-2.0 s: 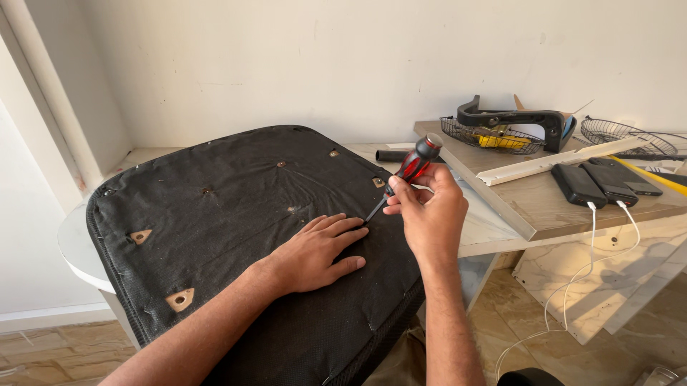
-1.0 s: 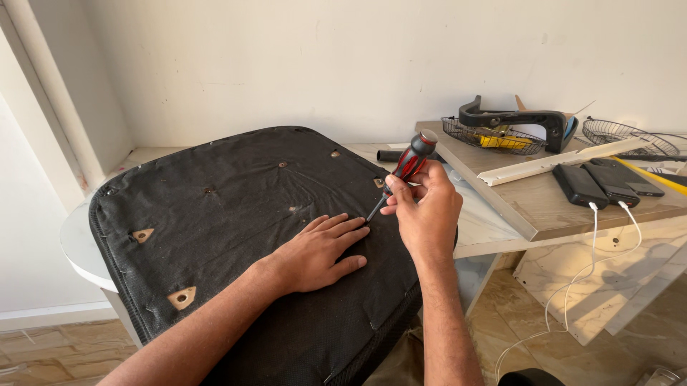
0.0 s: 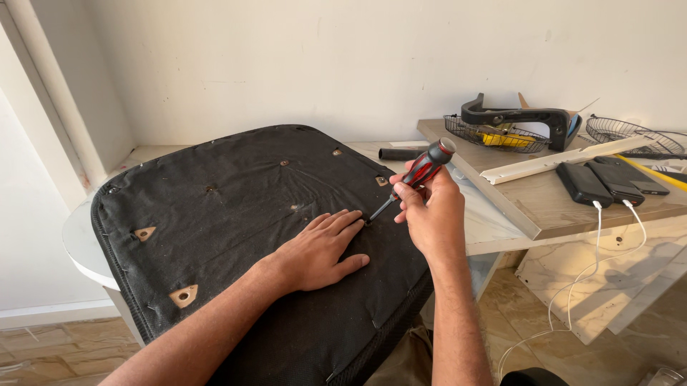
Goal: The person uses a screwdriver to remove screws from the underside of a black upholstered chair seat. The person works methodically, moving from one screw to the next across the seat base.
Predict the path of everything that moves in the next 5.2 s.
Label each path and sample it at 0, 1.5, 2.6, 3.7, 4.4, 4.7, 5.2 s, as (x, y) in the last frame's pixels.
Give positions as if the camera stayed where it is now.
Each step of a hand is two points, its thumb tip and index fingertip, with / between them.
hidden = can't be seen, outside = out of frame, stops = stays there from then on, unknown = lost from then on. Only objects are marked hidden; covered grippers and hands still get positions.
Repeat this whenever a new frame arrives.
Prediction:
red and black screwdriver: (416, 176) (420, 179) (405, 172) (462, 222) (423, 167) (360, 187) (338, 191)
left hand: (366, 259)/(358, 220) (370, 258)/(359, 218) (370, 254)/(358, 220) (176, 269)/(115, 258) (287, 277)/(295, 255) (290, 269)/(296, 258) (293, 272)/(294, 263)
right hand: (398, 184)/(407, 166) (399, 189)/(408, 174) (383, 176)/(404, 176) (436, 223)/(461, 238) (405, 163)/(409, 160) (354, 177)/(350, 178) (314, 198)/(328, 175)

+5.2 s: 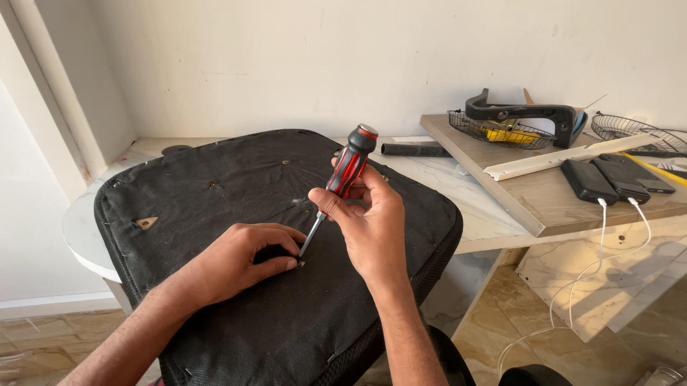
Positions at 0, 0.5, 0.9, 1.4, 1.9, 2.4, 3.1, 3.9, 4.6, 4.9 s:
red and black screwdriver: (340, 183) (348, 187) (364, 196) (368, 200) (365, 196) (358, 193) (348, 192) (332, 190) (331, 187) (336, 184)
left hand: (294, 266)/(295, 256) (297, 265)/(296, 254) (297, 266)/(294, 256) (296, 265)/(297, 254) (296, 267)/(307, 240) stops
right hand: (316, 190)/(331, 168) (321, 198)/(334, 177) (334, 207)/(349, 189) (343, 213)/(358, 186) (334, 210)/(359, 181) (325, 210)/(348, 183) (319, 209)/(342, 185) (301, 211)/(322, 192) (304, 209)/(322, 192) (309, 206)/(326, 189)

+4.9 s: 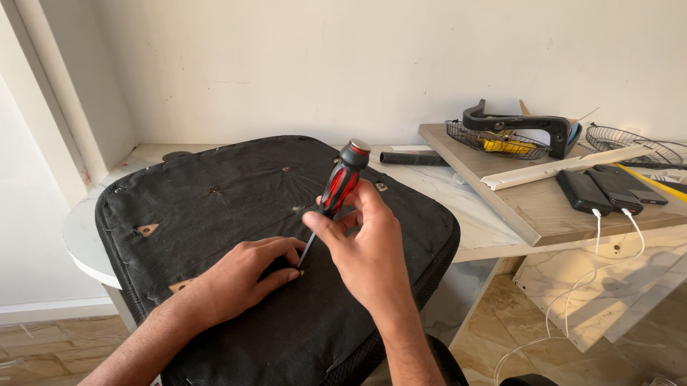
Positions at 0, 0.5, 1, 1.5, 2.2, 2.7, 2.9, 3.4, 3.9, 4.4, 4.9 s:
right hand: (310, 215)/(326, 199) (310, 217)/(327, 201) (310, 214)/(326, 187) (308, 215)/(329, 198) (312, 213)/(329, 193) (308, 216)/(328, 200) (312, 215)/(328, 187) (309, 215)/(330, 185) (312, 218)/(333, 193) (326, 220)/(339, 189) (313, 221)/(338, 186)

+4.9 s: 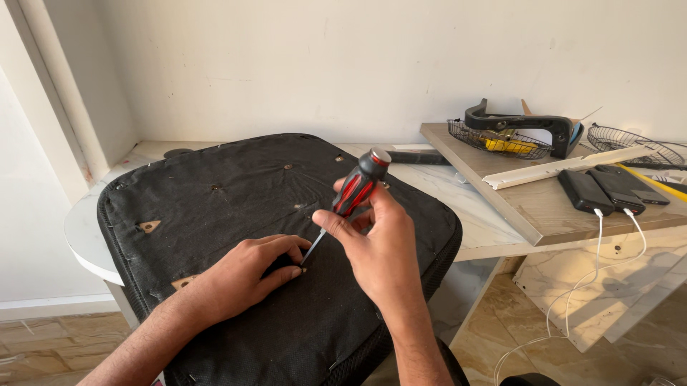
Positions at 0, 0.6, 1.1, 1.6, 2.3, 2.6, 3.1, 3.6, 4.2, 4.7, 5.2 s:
red and black screwdriver: (349, 197) (338, 192) (345, 195) (335, 191) (346, 197) stops
right hand: (317, 218)/(342, 183) (314, 213)/(334, 183) (319, 215)/(336, 198) (315, 210)/(328, 194) (320, 215)/(337, 188) (323, 214)/(337, 184) (322, 212)/(336, 189) (317, 213)/(331, 194) (313, 216)/(332, 200) (320, 213)/(333, 191) (315, 216)/(334, 194)

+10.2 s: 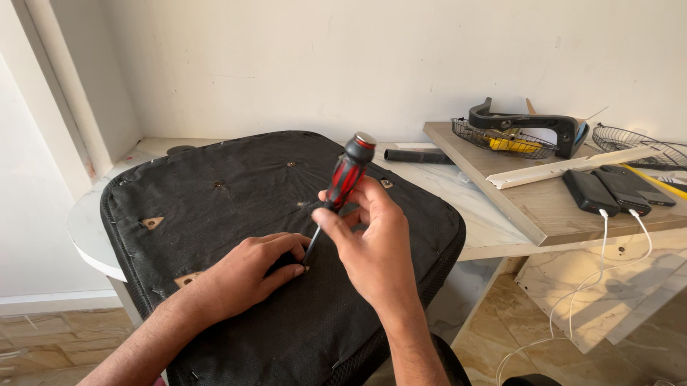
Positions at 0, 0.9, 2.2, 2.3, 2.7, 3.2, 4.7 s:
left hand: (302, 272)/(309, 248) (301, 271)/(306, 248) (301, 271)/(307, 248) (301, 271)/(307, 248) (301, 271)/(307, 249) (300, 271)/(306, 249) (261, 262)/(275, 243)

